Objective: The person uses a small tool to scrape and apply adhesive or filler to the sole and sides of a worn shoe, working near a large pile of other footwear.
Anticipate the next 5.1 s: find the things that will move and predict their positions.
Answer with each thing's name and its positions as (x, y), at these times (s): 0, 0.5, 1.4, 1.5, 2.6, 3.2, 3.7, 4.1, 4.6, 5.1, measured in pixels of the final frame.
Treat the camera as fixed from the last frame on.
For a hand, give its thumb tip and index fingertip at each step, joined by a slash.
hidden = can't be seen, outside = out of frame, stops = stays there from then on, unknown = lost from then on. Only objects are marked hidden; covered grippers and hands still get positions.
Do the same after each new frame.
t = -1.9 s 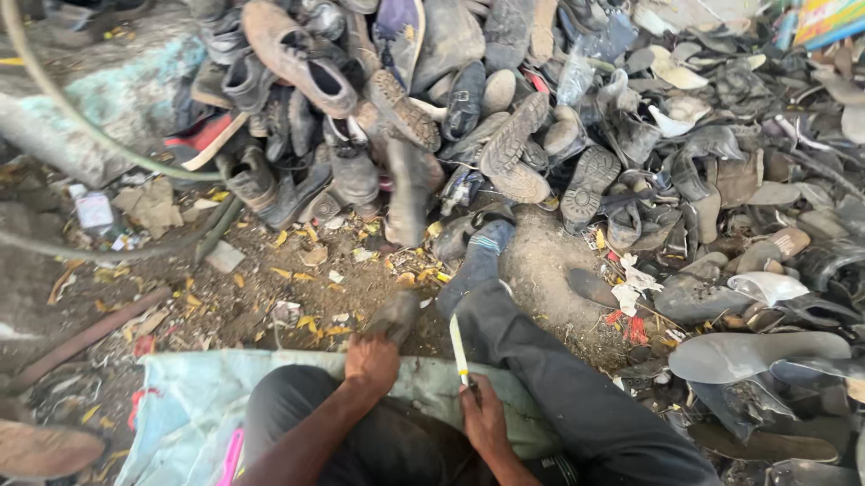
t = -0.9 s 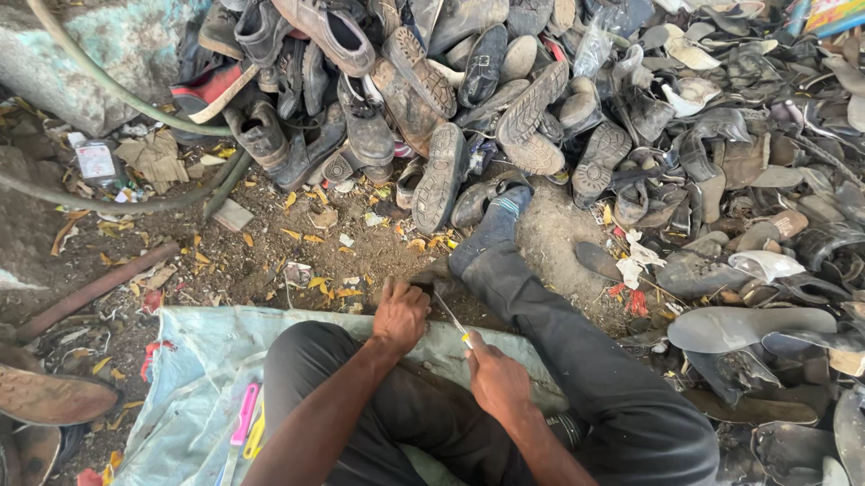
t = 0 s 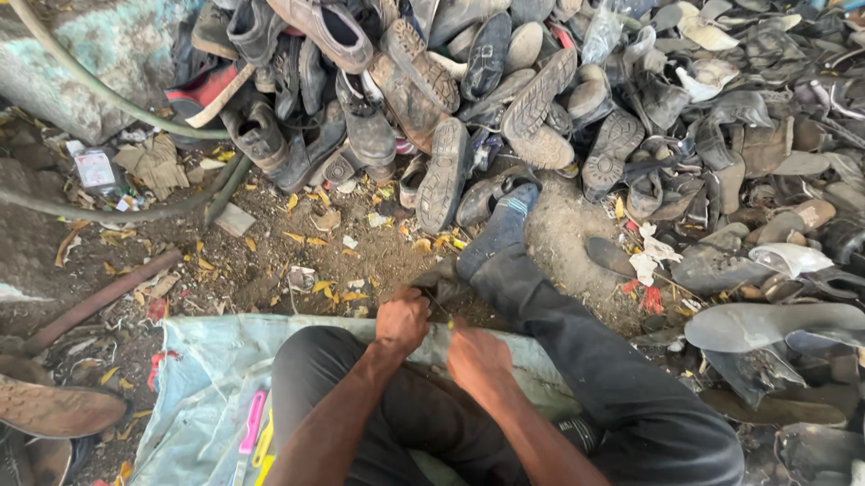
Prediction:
yellow-handled knife: (450, 323) (462, 358) (443, 335) (446, 342) (426, 340) (449, 372) (465, 388) (459, 386) (475, 372) (493, 341)
dusty dark brown shoe: (435, 288) (440, 297) (431, 293) (434, 293) (436, 298) (453, 307) (461, 312) (464, 310) (482, 320) (432, 310)
left hand: (425, 314)/(421, 313) (424, 306)/(415, 300) (424, 306)/(414, 301) (425, 306)/(415, 302) (427, 309)/(423, 304) (455, 320)/(450, 317) (470, 330)/(468, 327) (473, 329)/(473, 328) (463, 345)/(473, 337) (491, 322)/(487, 308)
right hand: (460, 349)/(464, 327) (469, 382)/(468, 357) (448, 354)/(452, 341) (451, 358)/(451, 350) (422, 353)/(416, 362) (437, 381)/(437, 381) (458, 400)/(462, 391) (453, 398)/(453, 393) (468, 385)/(467, 376) (498, 358)/(497, 345)

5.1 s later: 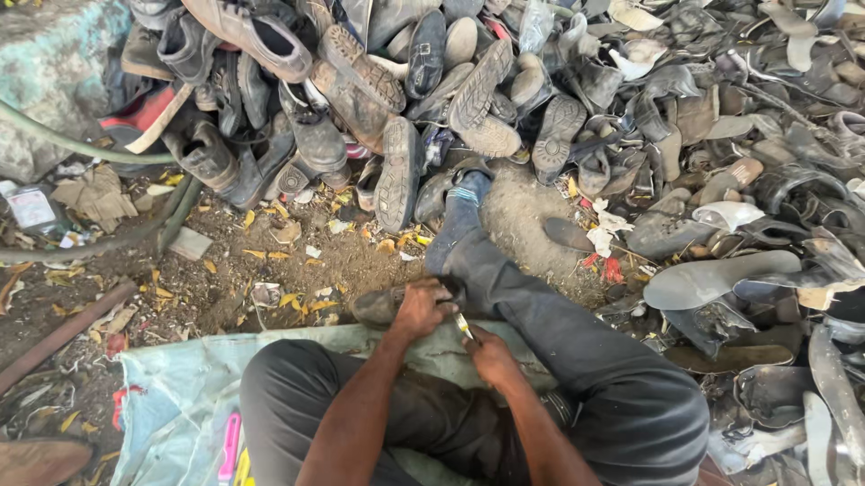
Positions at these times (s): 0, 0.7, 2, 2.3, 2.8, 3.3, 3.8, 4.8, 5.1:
yellow-handled knife: (462, 325) (459, 348) (443, 321) (438, 323) (430, 342) (442, 358) (447, 355) (460, 374) (452, 385)
dusty dark brown shoe: (399, 304) (402, 303) (426, 290) (426, 291) (431, 287) (433, 282) (430, 273) (440, 301) (441, 301)
left hand: (457, 307)/(453, 294) (449, 297)/(444, 292) (436, 296)/(424, 289) (433, 295)/(423, 287) (433, 288)/(423, 285) (442, 313)/(416, 283) (448, 298)/(419, 279) (444, 276)/(423, 276) (442, 277)/(426, 284)
right hand: (469, 341)/(467, 329) (458, 356)/(458, 343) (444, 341)/(444, 334) (438, 342)/(442, 330) (426, 361)/(429, 353) (441, 367)/(439, 358) (445, 366)/(440, 367) (450, 395)/(460, 378) (438, 402)/(446, 388)

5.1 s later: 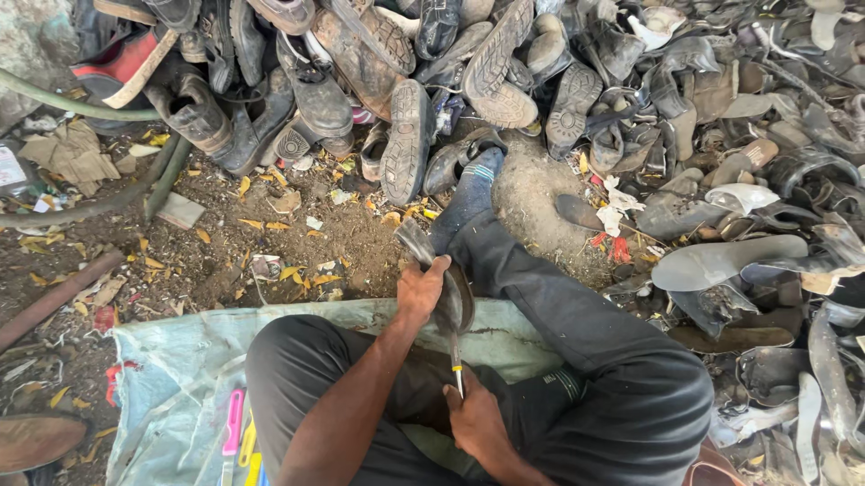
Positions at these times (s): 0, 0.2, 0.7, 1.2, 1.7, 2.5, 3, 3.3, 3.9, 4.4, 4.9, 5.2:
yellow-handled knife: (457, 367) (451, 352) (439, 348) (443, 279) (447, 288) (436, 289) (431, 305) (483, 338) (506, 336) (467, 286) (372, 316) (411, 258)
dusty dark brown shoe: (443, 283) (444, 285) (428, 291) (409, 278) (416, 276) (414, 277) (405, 282) (403, 287) (355, 278) (360, 281) (330, 251) (372, 260)
brown insole: hidden hidden (451, 302) (441, 306) (440, 306) (439, 303) (441, 282) (447, 292) (444, 290) (435, 293) (338, 303) (487, 273)
left hand: (446, 258)/(427, 266) (442, 258)/(429, 264) (420, 275)/(420, 275) (397, 286)/(389, 288) (413, 283)/(396, 273) (411, 286)/(391, 278) (404, 290)/(390, 288) (406, 294)/(390, 291) (365, 283)/(348, 275) (353, 278)/(345, 277) (351, 280)/(339, 278) (370, 278)/(371, 274)
right hand: (444, 385)/(450, 370) (438, 369)/(446, 361) (428, 360)/(436, 354) (453, 293)/(447, 269) (456, 302)/(448, 281) (446, 297)/(450, 297) (456, 323)/(458, 323) (493, 350)/(483, 329) (511, 348)/(508, 327) (445, 310)/(449, 311) (363, 352)/(359, 353) (385, 295)/(402, 282)

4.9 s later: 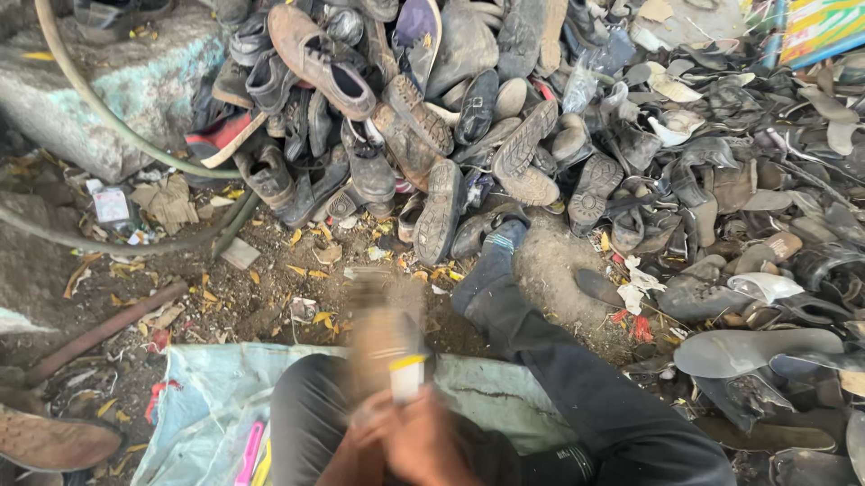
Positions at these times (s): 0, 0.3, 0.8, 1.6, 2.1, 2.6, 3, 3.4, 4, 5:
yellow-handled knife: (407, 364) (448, 315) (777, 383) (604, 324) (583, 335) (532, 365) (497, 382) (485, 373) (476, 387) (466, 378)
dusty dark brown shoe: (374, 304) (412, 316) hidden hidden hidden hidden hidden hidden hidden hidden
black shoe with grey treaded sole: (437, 211) (437, 211) (437, 211) (450, 297) (455, 333) (466, 327) (465, 334) (469, 325) (464, 327) (461, 332)
brown insole: (380, 344) (516, 334) (729, 318) hidden hidden hidden hidden hidden hidden hidden
left hand: (390, 333)/(379, 330) (408, 332)/(409, 329) (456, 287)/(435, 279) (432, 334)/(436, 313) (413, 331)/(415, 325) (435, 347)/(440, 340) (437, 362)/(437, 357) (442, 356)/(440, 351) (439, 342)/(437, 344) (440, 343)/(435, 342)
right hand: (394, 397)/(391, 398) (421, 346)/(437, 336) (695, 341)/(693, 340) (573, 337)/(575, 348) (580, 354)/(585, 356) (529, 388)/(542, 372) (500, 401)/(506, 387) (490, 393)/(495, 383) (479, 406)/(488, 395) (464, 392)/(473, 384)

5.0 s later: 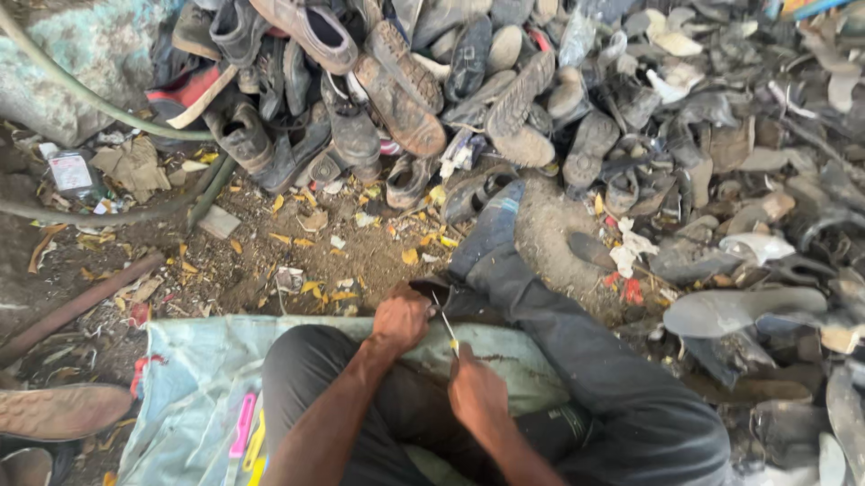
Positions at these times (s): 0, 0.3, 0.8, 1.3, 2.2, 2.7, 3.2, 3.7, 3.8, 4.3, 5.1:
yellow-handled knife: (454, 343) (446, 325) (445, 325) (434, 323) (398, 372) (477, 405) (521, 381) (484, 335) (482, 330) (477, 339) (472, 335)
black shoe with grey treaded sole: (449, 300) (447, 294) (448, 295) (450, 297) (452, 308) (445, 306) (452, 270) stops
left hand: (428, 309)/(423, 308) (429, 307)/(424, 307) (430, 306)/(424, 306) (433, 306)/(427, 305) (433, 305)/(430, 300) (421, 326)/(421, 322) (475, 323)/(474, 310) (478, 308)/(474, 291) (479, 308)/(473, 293) (479, 306)/(474, 296) (476, 291)/(476, 295)
right hand: (453, 357)/(462, 348) (451, 355)/(458, 338) (443, 329)/(441, 329) (439, 336)/(430, 342) (401, 383)/(394, 387) (482, 426)/(473, 415) (520, 398)/(512, 388) (486, 345)/(486, 345) (483, 341)/(483, 344) (474, 353)/(473, 354) (467, 345)/(462, 354)

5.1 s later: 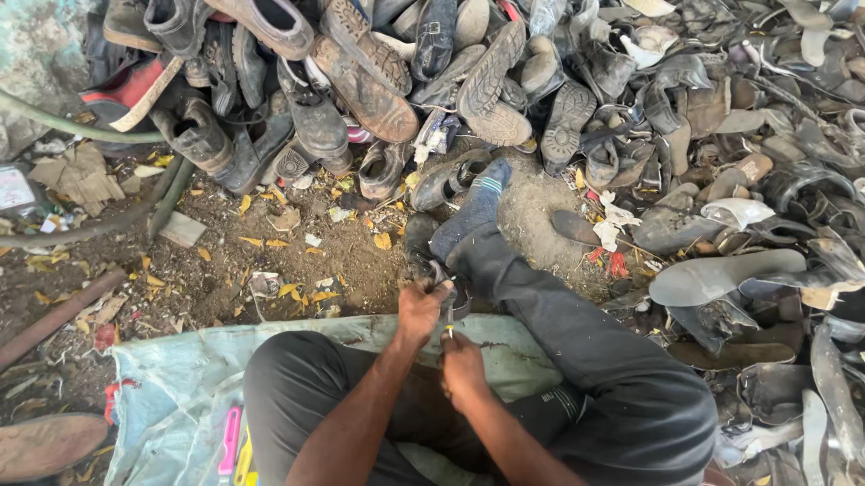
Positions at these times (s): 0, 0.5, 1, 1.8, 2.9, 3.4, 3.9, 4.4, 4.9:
yellow-handled knife: (449, 329) (438, 332) (456, 353) (459, 352) (463, 341) (513, 325) (505, 322) (506, 321) (499, 316)
black shoe with grey treaded sole: (430, 266) (436, 270) (434, 268) (431, 278) (417, 265) (430, 259) (434, 264) (436, 259) (401, 293)
grey insole: hidden hidden hidden hidden hidden (439, 298) (449, 302) (728, 284) (750, 331)
left hand: (450, 284)/(451, 288) (435, 272)/(437, 273) (430, 296)/(421, 298) (430, 312)/(430, 291) (433, 308)/(432, 289) (450, 315)/(456, 302) (431, 308)/(448, 289) (532, 278)/(550, 250) (428, 307)/(429, 303)
right hand: (445, 340)/(440, 350) (432, 340)/(425, 344) (456, 362)/(449, 370) (456, 363)/(450, 362) (464, 357)/(460, 347) (510, 339)/(502, 332) (500, 334)/(493, 325) (502, 329)/(494, 331) (490, 330)/(490, 317)

